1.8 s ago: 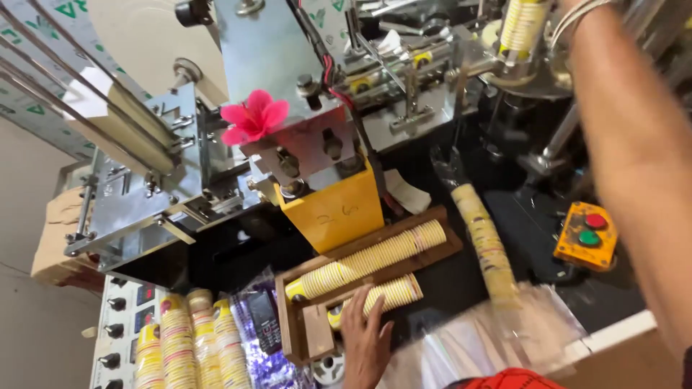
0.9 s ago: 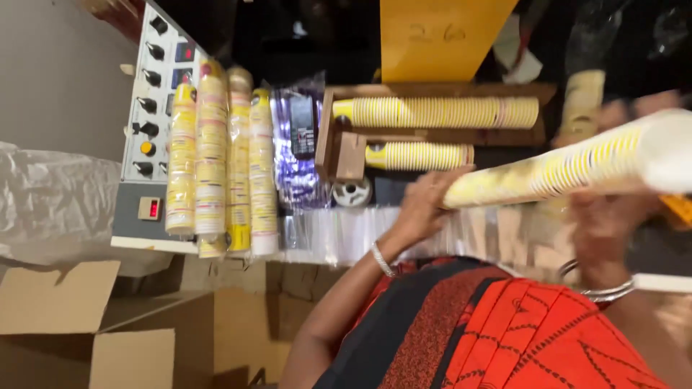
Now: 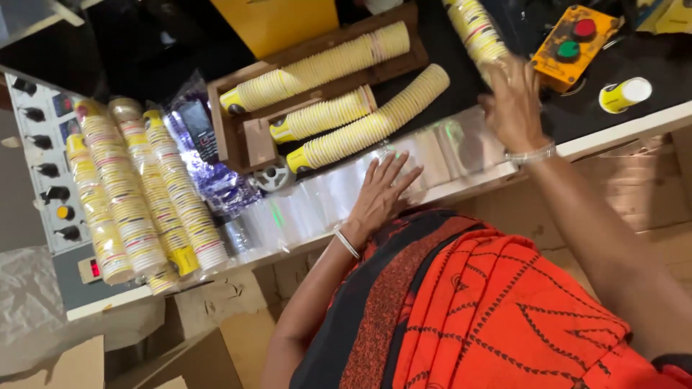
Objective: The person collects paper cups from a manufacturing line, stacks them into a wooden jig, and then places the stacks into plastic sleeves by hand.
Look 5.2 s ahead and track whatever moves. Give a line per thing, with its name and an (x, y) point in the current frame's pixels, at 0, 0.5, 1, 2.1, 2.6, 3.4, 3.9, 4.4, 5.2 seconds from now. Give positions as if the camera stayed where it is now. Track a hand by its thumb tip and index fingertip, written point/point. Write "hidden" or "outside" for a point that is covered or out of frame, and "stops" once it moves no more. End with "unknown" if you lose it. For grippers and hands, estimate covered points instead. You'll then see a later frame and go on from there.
long yellow cup stack with pink rims: (316, 68) (316, 68) (316, 68) (316, 68) (316, 68) (397, 127) (449, 162) (432, 186) (508, 183)
plastic-sleeved stack of mixed cups: (479, 38) (492, 51) stops
clear plastic sleeve: hidden (454, 169) (464, 183) (429, 176) (366, 141) (326, 65) (332, 94) (390, 109) (519, 196)
left hand: (410, 201)/(417, 165) (406, 184)/(401, 159) (456, 169)/(438, 161) (419, 172)/(414, 173) (326, 136)/(328, 138) (305, 49)/(300, 51) (308, 13)/(288, 19) (433, 132)/(421, 132) (551, 215)/(537, 211)
right hand: (486, 111)/(484, 74) (503, 163)/(502, 160) (480, 183)/(486, 178) (433, 183)/(433, 166) (401, 123)/(401, 125) (393, 73)/(358, 82) (436, 97)/(376, 97) (421, 109)/(391, 121) (551, 220)/(566, 212)

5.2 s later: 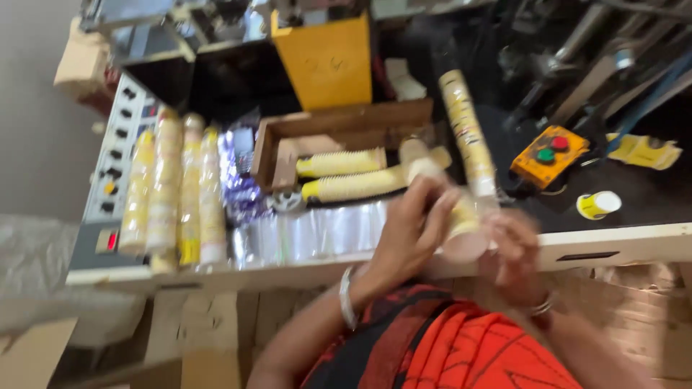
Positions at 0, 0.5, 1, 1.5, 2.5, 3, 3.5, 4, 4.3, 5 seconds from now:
long yellow cup stack with pink rims: (441, 200) (467, 131) (467, 242) (508, 252) (441, 253) (416, 250) (418, 242) (419, 234) (432, 262) hidden
clear plastic sleeve: (443, 203) (470, 133) (469, 226) (500, 251) (448, 235) (417, 234) (435, 225) (420, 220) (450, 239) hidden
left hand: (451, 201)/(444, 201) (602, 191)/(581, 185) (426, 154)/(431, 144) (450, 259)/(453, 249) (436, 274)/(448, 241) (427, 208)/(430, 207) (427, 213)/(419, 212) (415, 198)/(405, 192) (431, 237)/(444, 210) (395, 240)/(395, 234)
right hand: (478, 245)/(485, 233) (502, 199)/(517, 165) (521, 177)/(509, 164) (511, 208)/(518, 191) (473, 202)/(474, 193) (451, 198)/(426, 186) (458, 196)/(454, 189) (404, 267)/(420, 200) (464, 237)/(470, 231) (603, 252)/(609, 240)

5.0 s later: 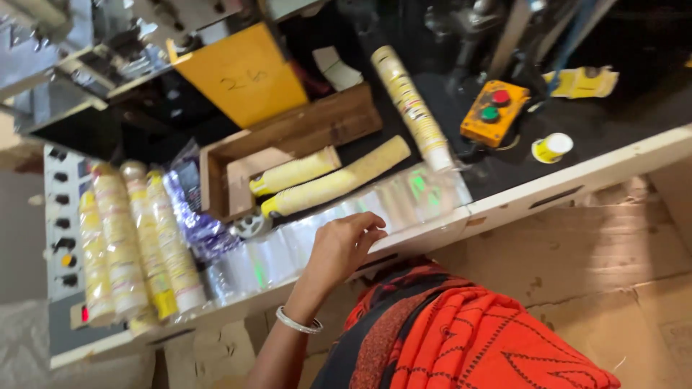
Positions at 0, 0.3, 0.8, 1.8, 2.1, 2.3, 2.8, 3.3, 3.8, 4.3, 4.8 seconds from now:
long yellow paper cup stack: (339, 182) (339, 182) (342, 151) (278, 126) (278, 126) (275, 128) (276, 131) (267, 131) stops
short yellow paper cup stack: (295, 172) (295, 172) (295, 172) (311, 156) (309, 158) (318, 161) (318, 161) (331, 153) (324, 153) stops
plastic-sleeved stack of mixed cups: (412, 108) (412, 108) (412, 108) (412, 108) (412, 108) (412, 108) (412, 108) (412, 108) (380, 65) (361, 61) (299, 125)
short yellow cup stack with dark logo: hidden hidden hidden hidden hidden hidden hidden (322, 143) (302, 138) stops
left hand: (381, 233)/(380, 227) (323, 232)/(317, 217) (288, 198)/(277, 162) (319, 176)/(317, 145) (321, 168)/(317, 141) (300, 142)/(296, 116) (303, 145)/(310, 116) (321, 175)/(317, 145) (368, 147)/(368, 131) (408, 130)/(395, 106) (316, 190)/(336, 169)
right hand: (594, 184)/(598, 170) (499, 148)/(505, 130) (393, 125)/(400, 102) (339, 162)/(346, 140) (322, 149)/(324, 122) (312, 140)/(306, 111) (314, 137)/(305, 110) (363, 193)/(356, 164) (409, 106)/(421, 69) (408, 82)/(403, 85) (402, 94)/(398, 89)

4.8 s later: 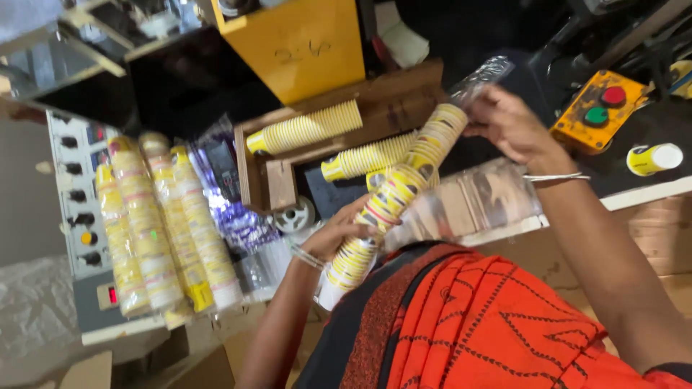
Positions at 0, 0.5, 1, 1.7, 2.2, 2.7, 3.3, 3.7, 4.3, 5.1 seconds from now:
plastic-sleeved stack of mixed cups: (395, 198) (372, 241) (333, 257) (311, 246) (301, 260) stops
small stack of mixed paper cups: hidden hidden (431, 183) (431, 171) (443, 182) (451, 183) (449, 182) (452, 179) (426, 143) (315, 155)
yellow paper cup: hidden hidden hidden hidden (438, 149) (438, 149) (464, 139) (465, 170) hidden hidden
left hand: (375, 230)/(392, 195) (371, 217)/(399, 218) (350, 252)/(353, 213) (385, 210)/(394, 207) (448, 217)/(432, 185) (459, 209)/(420, 156) (448, 212)/(434, 164) (453, 208)/(440, 161) (435, 168)/(410, 120) (333, 170)/(318, 137)
right hand: (478, 103)/(470, 93) (432, 192)/(426, 153) (445, 202)/(435, 169) (452, 210)/(462, 146) (462, 186)/(451, 133) (456, 151)/(453, 151) (479, 143)/(491, 120) (459, 187)/(459, 155) (437, 148)/(450, 115) (387, 119)/(390, 116)

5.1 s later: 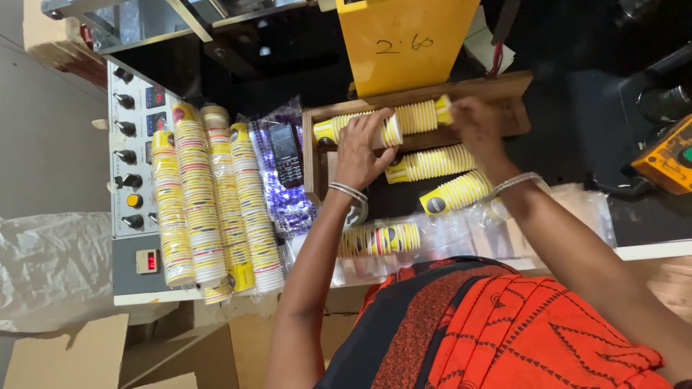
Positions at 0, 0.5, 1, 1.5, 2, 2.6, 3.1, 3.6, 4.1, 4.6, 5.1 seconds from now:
small stack of mixed paper cups: (381, 132) (391, 136) (419, 139) (420, 147) (398, 175) (376, 156) (384, 146) (396, 134) (410, 138) (361, 140) (371, 143)
yellow paper cup with white inside: hidden hidden (458, 109) (456, 121) (447, 144) (562, 139) (574, 146) stops
left hand: (394, 151)/(388, 113) (393, 156)/(402, 120) (418, 154)/(434, 124) (432, 167)/(428, 127) (406, 187)/(404, 161) (393, 168)/(379, 138) (387, 168)/(399, 129) (404, 156)/(403, 115) (411, 158)/(405, 114) (374, 160)/(369, 123) (381, 165)/(380, 128)
right hand: (454, 109)/(456, 107) (429, 132)/(441, 98) (462, 115)/(464, 113) (469, 138)/(470, 131) (463, 147)/(463, 138) (552, 132)/(558, 134) (427, 111)/(435, 91) (444, 141)/(452, 103) (429, 159)/(412, 117) (430, 131)/(419, 100) (416, 139)/(422, 104)

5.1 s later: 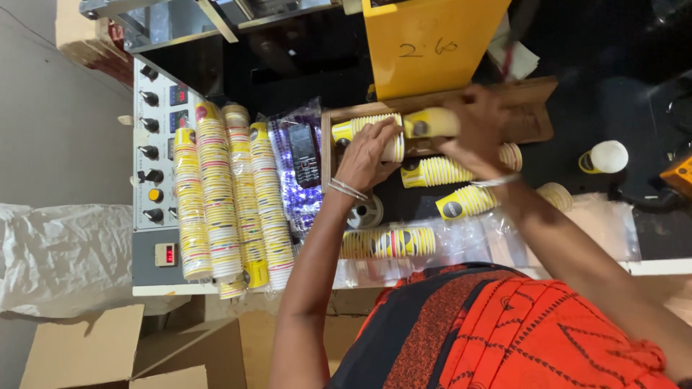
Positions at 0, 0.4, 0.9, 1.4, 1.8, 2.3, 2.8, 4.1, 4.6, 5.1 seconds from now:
long yellow paper cup stack: (365, 128) (365, 128) (371, 132) (394, 122) (397, 122) (397, 122) (428, 121) (420, 116) stops
short yellow paper cup stack: (449, 169) (449, 169) (449, 169) (449, 169) (455, 165) (426, 167) (425, 171) (405, 171) (390, 173) (376, 180)
short yellow cup stack with dark logo: (469, 201) (469, 201) (469, 201) (469, 201) (469, 201) (469, 201) (469, 201) (472, 168) (454, 174) (441, 174)
small stack of mixed paper cups: (389, 146) (434, 138) (433, 125) hidden hidden hidden hidden hidden hidden hidden
left hand: (397, 168)/(398, 131) (436, 165)/(420, 122) (377, 143)/(371, 142) (381, 146)/(378, 131) (427, 188)/(440, 151) (426, 184)/(437, 148) (428, 195)/(433, 150) (472, 184)/(482, 145) (452, 199)/(463, 149) (435, 208)/(441, 154)
right hand: (434, 143)/(442, 108) (439, 161)/(438, 120) (436, 144)/(442, 106) (437, 128)/(467, 97) (466, 172)/(474, 142) (490, 173)/(496, 139) (494, 130)/(511, 89) (499, 162)/(497, 160) (541, 150)/(544, 149) (470, 156)/(473, 158)

